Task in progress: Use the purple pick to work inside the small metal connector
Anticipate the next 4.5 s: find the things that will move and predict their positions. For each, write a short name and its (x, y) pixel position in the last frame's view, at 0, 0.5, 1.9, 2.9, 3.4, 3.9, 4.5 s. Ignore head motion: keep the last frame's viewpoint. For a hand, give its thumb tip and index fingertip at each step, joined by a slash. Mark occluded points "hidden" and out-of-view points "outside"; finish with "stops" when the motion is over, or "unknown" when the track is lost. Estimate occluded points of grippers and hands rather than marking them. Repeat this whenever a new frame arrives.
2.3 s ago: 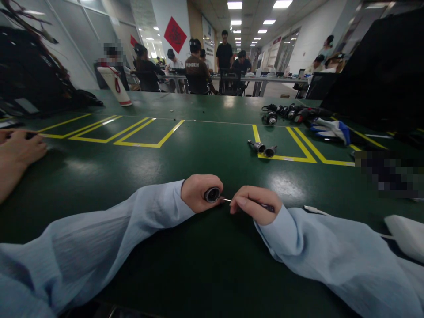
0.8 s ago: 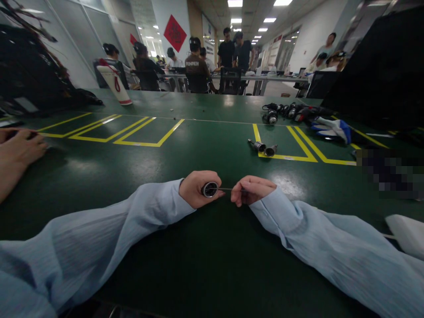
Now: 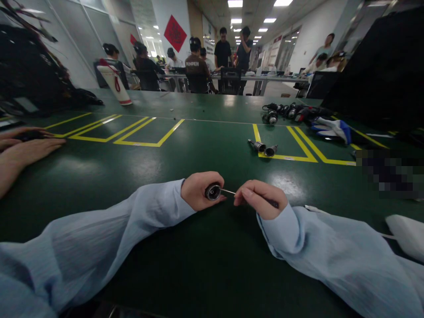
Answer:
purple-handled pick: (255, 198) (245, 195) (244, 190) (245, 182) (251, 185) (250, 185) (247, 185)
small metal connector: (213, 192) (212, 189) (211, 185) (210, 183) (208, 177) (187, 137) (187, 135)
left hand: (225, 199)/(221, 193) (225, 196)/(220, 193) (224, 191)/(218, 188) (216, 180)/(218, 187) (213, 174)/(215, 181) (192, 137)/(191, 136) (189, 135)/(188, 136)
right hand: (242, 190)/(236, 201) (240, 186)/(237, 196) (243, 184)/(238, 192) (251, 173)/(250, 181) (255, 167)/(260, 183) (250, 165)/(260, 183) (247, 166)/(254, 183)

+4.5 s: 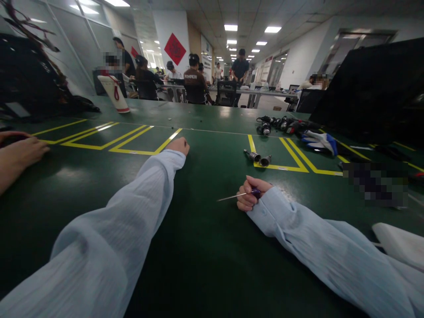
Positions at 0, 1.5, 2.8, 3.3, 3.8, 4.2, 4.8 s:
purple-handled pick: (244, 194) (250, 183) (278, 201) (280, 205) (276, 204) (269, 210) (272, 211)
small metal connector: (185, 144) (213, 192) (219, 203) (210, 196) (223, 209) (221, 203) (219, 191)
left hand: (187, 145)/(186, 145) (244, 217)/(239, 215) (224, 211)/(231, 201) (228, 216)/(237, 203) (228, 213)/(235, 203) (222, 209)/(231, 199) (221, 198)/(230, 184)
right hand: (244, 176)/(251, 192) (237, 178)/(235, 180) (266, 186)/(267, 204) (266, 190)/(267, 211) (265, 186)/(270, 210) (253, 194)/(258, 220) (256, 195)/(256, 220)

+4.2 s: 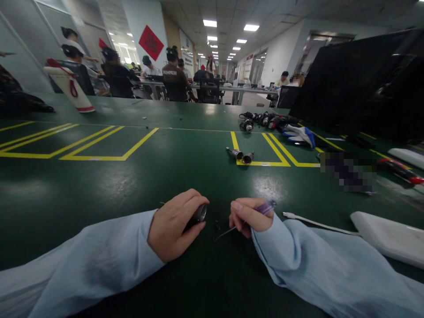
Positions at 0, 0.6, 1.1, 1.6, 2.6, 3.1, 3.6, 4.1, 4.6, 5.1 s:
purple-handled pick: (250, 218) (253, 219) (228, 283) (220, 285) (237, 207) (237, 210) (239, 217) (233, 228) (230, 238) (228, 238)
small metal connector: (199, 213) (196, 199) (193, 194) (190, 188) (194, 192) (191, 192) (197, 196) (198, 204) stops
left hand: (200, 220)/(210, 207) (198, 208)/(208, 190) (200, 204)/(200, 185) (199, 199)/(195, 179) (202, 205)/(201, 182) (200, 202)/(200, 182) (202, 207)/(205, 186) (203, 207)/(206, 193) (202, 205)/(205, 195) (202, 209)/(206, 199)
right hand: (232, 201)/(240, 231) (235, 202)/(237, 231) (203, 306)/(198, 299) (198, 288)/(197, 283) (222, 208)/(221, 223) (219, 209)/(222, 226) (222, 214)/(212, 211) (218, 222)/(205, 221) (216, 230)/(205, 226) (215, 227)/(203, 226)

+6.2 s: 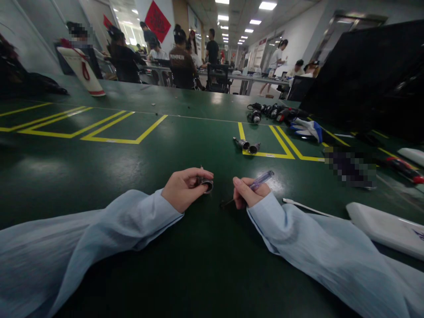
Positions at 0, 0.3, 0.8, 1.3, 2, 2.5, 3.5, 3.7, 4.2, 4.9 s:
purple-handled pick: (250, 188) (250, 190) (250, 190) (243, 199) (236, 210) (233, 212) (236, 211) (235, 212) (254, 189) (251, 190)
right hand: (232, 177)/(234, 199) (230, 180)/(232, 203) (231, 179)/(231, 203) (223, 196)/(216, 195) (217, 204)/(208, 201) (216, 207)/(208, 203) (218, 205)/(211, 201) (218, 206)/(210, 200) (231, 178)/(235, 200) (228, 179)/(230, 199)

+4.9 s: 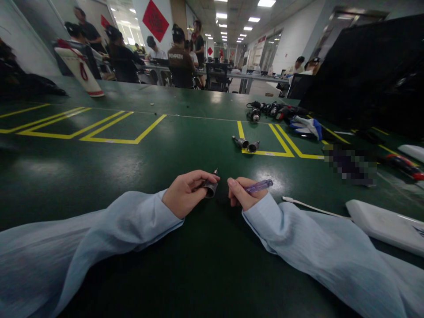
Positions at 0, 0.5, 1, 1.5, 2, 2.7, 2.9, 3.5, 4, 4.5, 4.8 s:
purple-handled pick: (250, 189) (248, 190) (244, 193) (248, 192) (251, 197) (234, 211) (232, 214) (234, 210) (231, 223) (228, 227) (232, 223)
left hand: (210, 192)/(217, 184) (212, 193)/(219, 184) (212, 193)/(219, 182) (212, 190)/(215, 176) (216, 188)/(218, 169) (217, 184)/(216, 172) (215, 183)/(215, 171) (215, 184)/(217, 174) (216, 185)/(219, 177) (215, 186)/(218, 179) (212, 183)/(217, 177)
right hand: (227, 178)/(229, 198) (225, 180)/(227, 199) (222, 184)/(224, 202) (225, 181)/(226, 200) (231, 186)/(226, 193) (220, 194)/(216, 199) (219, 198)/(213, 197) (221, 198)/(214, 199) (220, 201)/(215, 203) stops

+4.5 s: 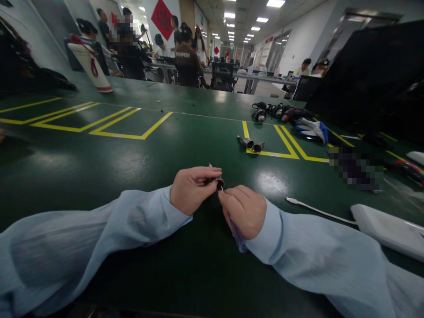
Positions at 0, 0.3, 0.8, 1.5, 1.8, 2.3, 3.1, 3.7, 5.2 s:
purple-handled pick: (233, 223) (236, 220) (236, 224) (237, 225) (236, 223) (244, 170) (240, 163) (251, 177) (249, 180)
small metal connector: (219, 183) (216, 182) (218, 183) (217, 183) (215, 184) (188, 139) (212, 154) (219, 173) (220, 177)
left hand: (221, 183)/(224, 176) (218, 180)/(222, 175) (221, 183)/(224, 174) (220, 183)/(223, 175) (219, 184)/(222, 176) (192, 138)/(192, 132) (219, 163)/(215, 152) (226, 178)/(221, 177) (223, 181)/(221, 180)
right hand: (223, 200)/(217, 198) (225, 200)/(219, 200) (225, 200)/(218, 199) (226, 202)/(219, 199) (226, 201)/(219, 199) (229, 168)/(228, 171) (245, 154)/(236, 162) (245, 174)/(240, 176) (239, 176)/(230, 181)

